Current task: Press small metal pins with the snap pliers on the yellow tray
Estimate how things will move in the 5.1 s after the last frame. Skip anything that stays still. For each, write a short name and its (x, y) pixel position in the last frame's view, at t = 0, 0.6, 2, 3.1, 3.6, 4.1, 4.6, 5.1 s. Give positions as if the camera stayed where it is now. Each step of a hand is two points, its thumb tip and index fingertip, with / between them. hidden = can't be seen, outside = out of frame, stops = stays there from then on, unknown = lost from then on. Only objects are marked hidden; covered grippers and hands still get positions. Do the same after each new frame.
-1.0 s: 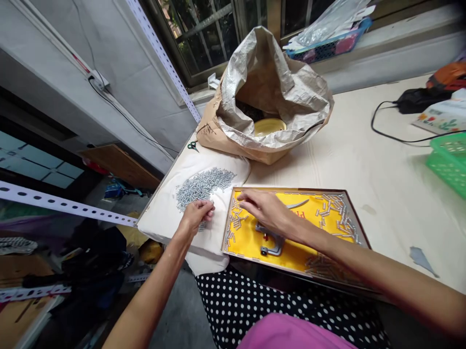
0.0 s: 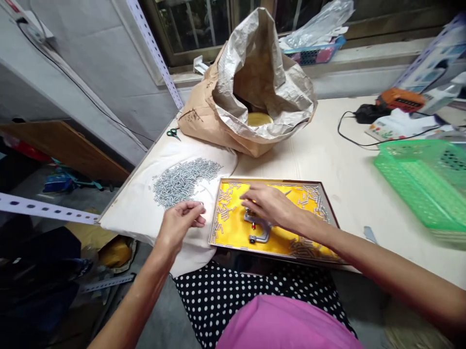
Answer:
silver snap pliers: (261, 222) (276, 217) (278, 220) (283, 208) (277, 209) (268, 212) stops
small metal pin: (203, 205) (251, 228) (252, 237) hidden hidden hidden hidden hidden
left hand: (208, 207)/(203, 208) (256, 227)/(248, 231) (256, 238)/(250, 242) (272, 215)/(269, 209) (258, 206)/(257, 197) (250, 223)/(243, 229) (220, 197)/(217, 196) (208, 189)/(209, 192)
right hand: (242, 203)/(243, 206) (282, 225)/(278, 228) (279, 233)/(272, 202) (279, 209)/(276, 211) (274, 218)/(273, 207) (270, 217)/(271, 218) (273, 215)/(274, 220) (273, 217)/(274, 221)

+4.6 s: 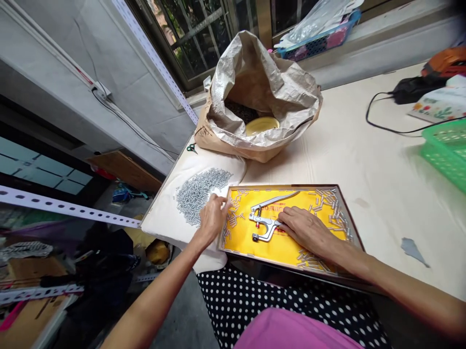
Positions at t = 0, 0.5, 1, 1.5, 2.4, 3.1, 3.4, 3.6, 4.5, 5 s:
silver snap pliers: (269, 219) (268, 219) (269, 221) (270, 220) (270, 223) (273, 227) (275, 227) (276, 229) (280, 222) (271, 222)
small metal pin: hidden (216, 194) (256, 230) (256, 231) (260, 239) (263, 243) (264, 244) (265, 244) hidden hidden
left hand: (227, 204)/(226, 203) (218, 197)/(219, 199) (255, 228)/(255, 231) (257, 229)/(256, 233) (260, 238)/(256, 247) (262, 242)/(260, 248) (261, 242)/(260, 250) (263, 241)/(260, 250) (281, 229)/(279, 221) (274, 231)/(273, 218)
right hand: (281, 222)/(284, 227) (281, 223)/(283, 228) (284, 225)/(281, 230) (283, 224)/(281, 229) (277, 200)/(274, 203) (274, 200)/(274, 201) (277, 214)/(278, 204) (290, 239)/(277, 204) (286, 223)/(286, 220) (284, 219)/(284, 209)

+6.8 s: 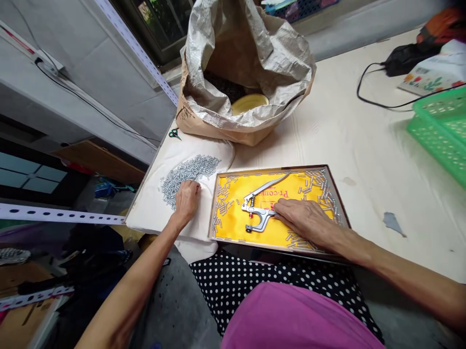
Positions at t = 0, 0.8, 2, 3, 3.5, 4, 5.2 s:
silver snap pliers: (262, 208) (262, 209) (262, 210) (269, 205) (269, 202) (257, 200) (260, 205)
small metal pin: hidden (249, 221) (248, 224) hidden hidden hidden (212, 186)
left hand: (200, 189)/(201, 190) (249, 221)/(249, 225) (250, 221)/(246, 230) (271, 212)/(269, 195) (270, 203)/(265, 200) (293, 228)/(290, 211) (212, 189)/(212, 190)
right hand: (279, 214)/(281, 218) (282, 217)/(276, 220) (275, 221)/(268, 189) (279, 211)/(278, 195) (276, 196)/(277, 198) (278, 185)/(273, 185) (281, 211)/(284, 215)

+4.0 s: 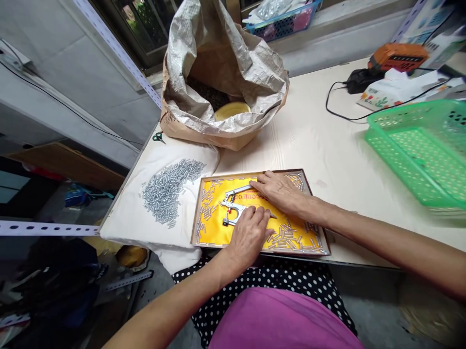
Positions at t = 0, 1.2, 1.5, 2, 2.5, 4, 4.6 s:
left hand: (273, 230)/(270, 214) (195, 194)/(196, 196) (181, 193)/(183, 197) (182, 192)/(186, 194) (227, 219)/(227, 221) (230, 221)/(226, 229) (249, 217)/(248, 196)
right hand: (260, 189)/(256, 189) (263, 214)/(265, 219) (262, 214)/(265, 218) (262, 213)/(261, 218) (261, 218)/(256, 222) (257, 218)/(251, 189) (257, 214)/(249, 195)

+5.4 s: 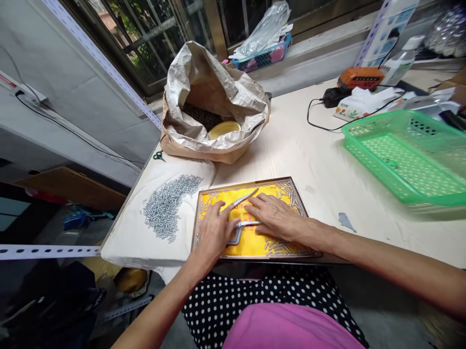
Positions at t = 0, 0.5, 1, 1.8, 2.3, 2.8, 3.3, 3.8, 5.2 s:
silver snap pliers: (240, 219) (238, 220) (242, 222) (239, 220) (239, 223) (239, 223) (239, 223) (240, 224) (250, 220)
small metal pin: hidden (228, 237) (200, 211) hidden hidden hidden hidden hidden hidden
small metal pin: hidden hidden hidden (196, 199) (228, 236) (229, 239) (230, 240) (229, 240) hidden
left hand: (235, 219)/(232, 212) (227, 237)/(220, 245) (194, 211)/(196, 215) (198, 201)/(198, 206) (231, 234)/(226, 240) (229, 237)/(228, 245) (232, 240)/(228, 249) (230, 238)/(227, 248) (249, 224)/(249, 221)
right hand: (254, 228)/(249, 216) (254, 222)/(251, 228) (256, 221)/(253, 227) (254, 220)/(253, 225) (251, 223)/(253, 227) (253, 222)/(253, 228) (251, 233)/(243, 204) (251, 230)/(243, 204) (257, 219)/(257, 220)

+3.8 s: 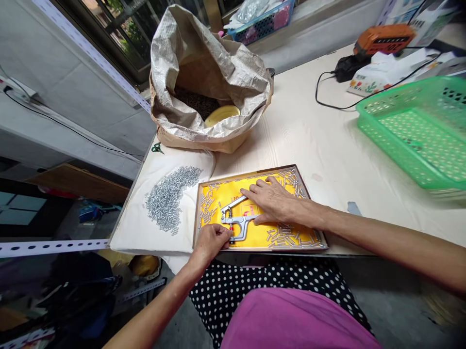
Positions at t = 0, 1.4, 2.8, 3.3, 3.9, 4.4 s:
silver snap pliers: (242, 216) (252, 212) (242, 213) (242, 211) (240, 215) (242, 215)
small metal pin: hidden hidden hidden hidden (221, 222) (231, 228)
left hand: (232, 231)/(229, 240) (252, 216)/(251, 213) (210, 215)/(212, 218) (177, 215)/(181, 216) (219, 221)/(219, 224) (231, 227)/(231, 233)
right hand: (254, 222)/(244, 195) (260, 211)/(259, 212) (258, 213)/(256, 219) (254, 213)/(256, 218) stops

